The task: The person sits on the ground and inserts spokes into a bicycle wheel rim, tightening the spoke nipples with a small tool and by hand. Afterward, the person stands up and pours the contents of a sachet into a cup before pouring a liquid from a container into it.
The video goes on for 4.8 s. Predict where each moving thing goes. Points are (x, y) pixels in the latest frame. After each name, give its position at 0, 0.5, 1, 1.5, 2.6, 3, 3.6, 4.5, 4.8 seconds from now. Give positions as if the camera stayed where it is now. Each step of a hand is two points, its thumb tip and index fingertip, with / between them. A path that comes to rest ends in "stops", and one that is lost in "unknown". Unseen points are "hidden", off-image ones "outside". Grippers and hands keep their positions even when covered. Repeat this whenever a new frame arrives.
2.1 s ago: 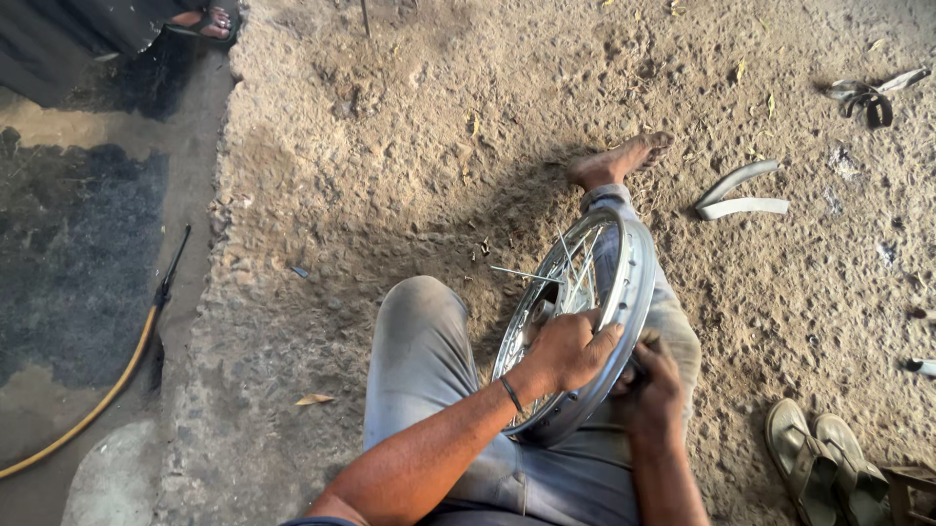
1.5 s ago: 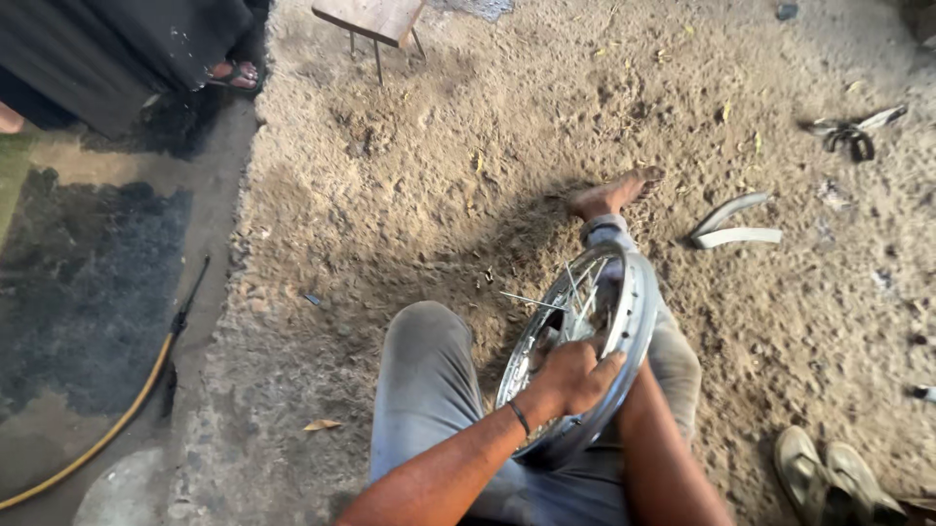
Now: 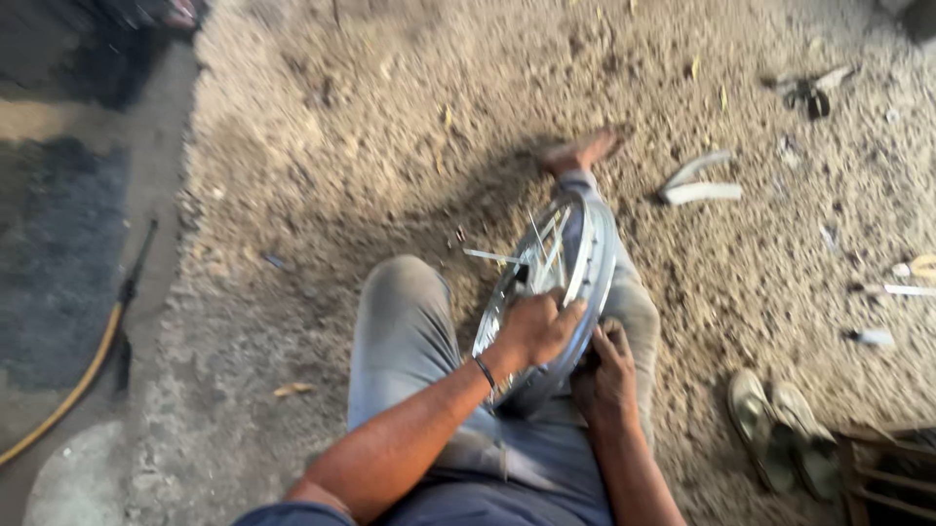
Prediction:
silver spoked wheel rim: (548, 302) (549, 312) (552, 309) (552, 305) (550, 307) (558, 324) (550, 319) stops
left hand: (586, 308)/(566, 316) (591, 310)/(583, 312) (593, 310)/(579, 317) (589, 303)/(569, 310) (596, 314)/(576, 316) (600, 320)/(563, 355) (600, 329)/(582, 334) (598, 332)/(589, 330) (590, 323)/(575, 327)
right hand: (596, 334)/(602, 337) (607, 332)/(612, 334) (611, 320)/(613, 308) (602, 318)/(604, 308) (606, 341)/(613, 336) (604, 343)/(606, 336) (614, 303)/(603, 290) (609, 288)/(600, 271) (606, 348)/(598, 333)

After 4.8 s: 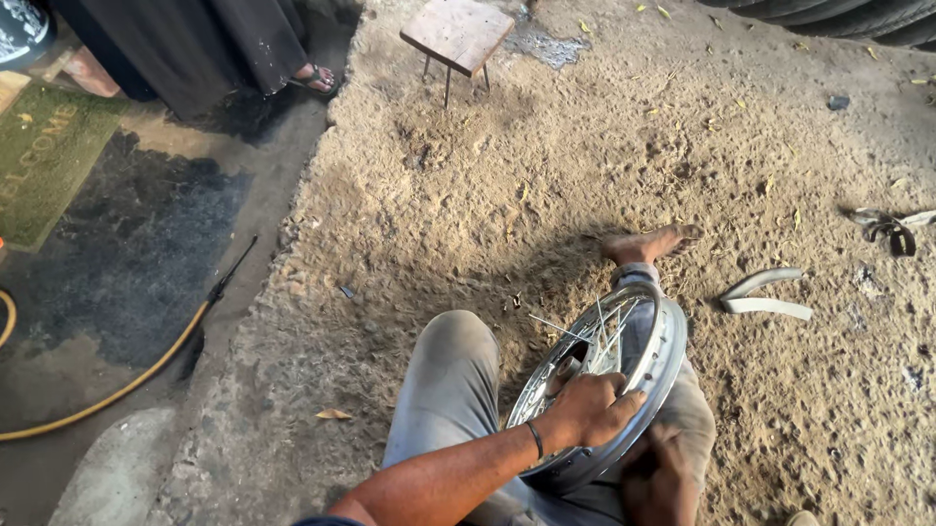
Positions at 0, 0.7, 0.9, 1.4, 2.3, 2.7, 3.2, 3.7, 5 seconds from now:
silver spoked wheel rim: (597, 386) (599, 384) (605, 380) (598, 374) (599, 364) stops
left hand: (641, 393)/(622, 397) (641, 396)/(618, 402) (645, 395)/(622, 393) (635, 387)/(619, 387) (633, 378)/(629, 376) (597, 373)/(597, 379) (621, 374)/(616, 361) (617, 377)/(621, 366) (617, 378)/(621, 367)
right hand: (650, 426)/(643, 409) (655, 368)/(656, 357) (663, 389)/(665, 390) (644, 372)/(636, 363) (645, 351)/(646, 329) (662, 389)/(664, 364) (651, 381)/(651, 360) (623, 392)/(632, 374) (626, 384)/(638, 364)

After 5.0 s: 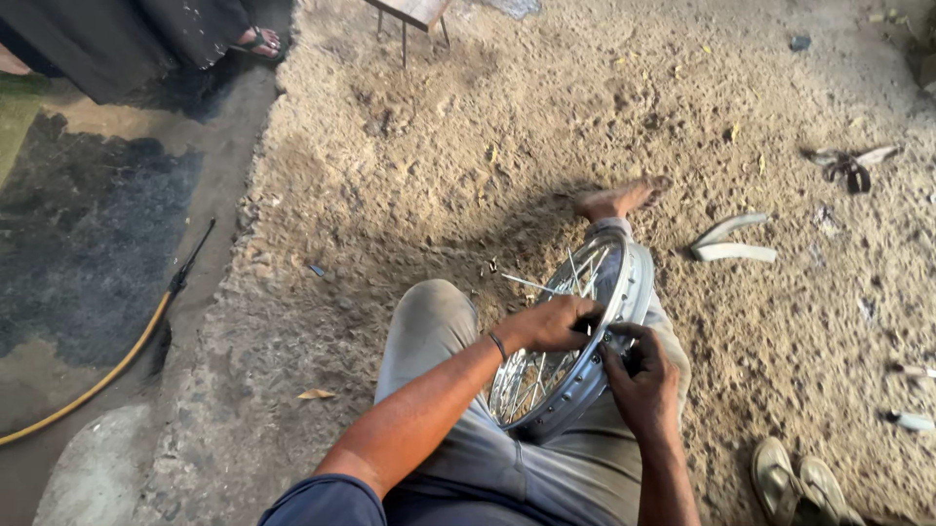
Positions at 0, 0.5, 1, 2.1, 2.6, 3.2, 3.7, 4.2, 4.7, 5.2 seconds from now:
left hand: (594, 343)/(597, 332) (593, 334)/(585, 330) (598, 343)/(602, 336) (598, 351)/(603, 343) (590, 350)/(595, 339) (598, 352)/(600, 339) (595, 340)/(603, 331) (592, 349)/(598, 343) (593, 349)/(603, 336) (551, 307)/(555, 309)
right hand: (602, 348)/(613, 328) (603, 347)/(611, 324) (603, 348)/(613, 326) (603, 354)/(611, 335) (603, 354)/(614, 337) (604, 352)/(612, 337) (604, 345)/(610, 327) (605, 348)/(612, 332) (604, 349)/(611, 334) (622, 344)/(637, 331)

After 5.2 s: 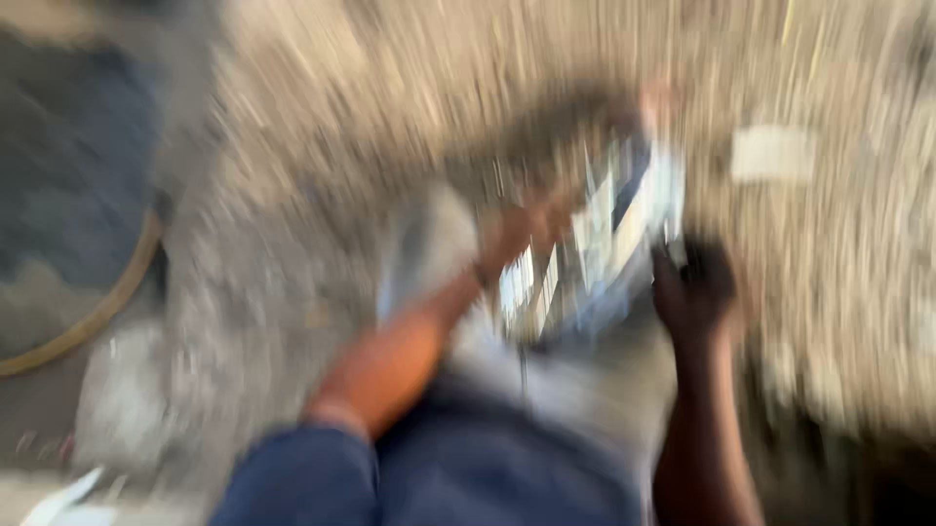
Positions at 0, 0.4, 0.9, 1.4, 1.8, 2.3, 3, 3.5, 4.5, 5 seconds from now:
silver spoked wheel rim: (592, 234) (614, 220) (622, 219) (628, 218) (614, 228) (585, 232) (583, 228) (594, 241) (584, 232) (581, 237)
left hand: (571, 206)/(576, 206) (489, 135)/(500, 159) (541, 200)/(537, 215) (625, 154)/(625, 153) (632, 238)/(643, 238) (620, 210)/(608, 210) (622, 216)/(616, 237) (634, 230)/(607, 255) (627, 223)/(611, 247) (626, 218)/(616, 237)
right hand: (654, 247)/(673, 231) (665, 192)/(672, 192) (674, 191)/(682, 194) (702, 212)/(705, 212) (664, 236)/(650, 237) (659, 251)/(653, 247) (644, 263)/(649, 257) (693, 201)/(666, 203) (655, 255)/(643, 248) (639, 190)/(632, 182)

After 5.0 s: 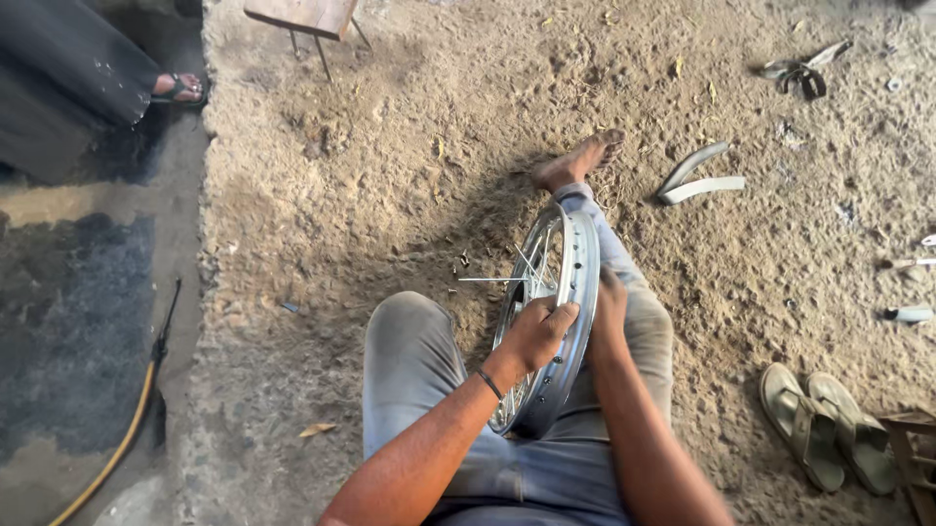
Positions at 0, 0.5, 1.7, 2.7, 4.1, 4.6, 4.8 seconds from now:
left hand: (571, 297)/(571, 315) (576, 307)/(573, 329) (556, 330)/(568, 316) (571, 312)/(569, 333) stops
right hand: (588, 267)/(581, 261) (602, 340)/(607, 346) (574, 344)/(567, 340) (597, 288)/(596, 283) (604, 343)/(603, 328) (581, 285)/(572, 271) (602, 314)/(602, 310)

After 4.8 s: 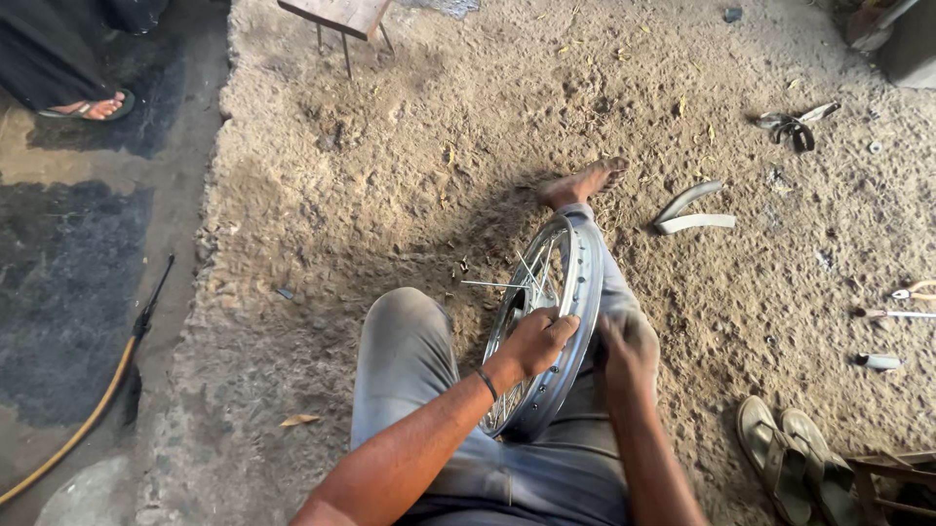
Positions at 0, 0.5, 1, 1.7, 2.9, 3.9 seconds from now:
right hand: (602, 327)/(601, 323) (603, 351)/(612, 356) (600, 347)/(608, 342) (585, 297)/(580, 284) (610, 338)/(611, 336) (589, 312)/(583, 301)

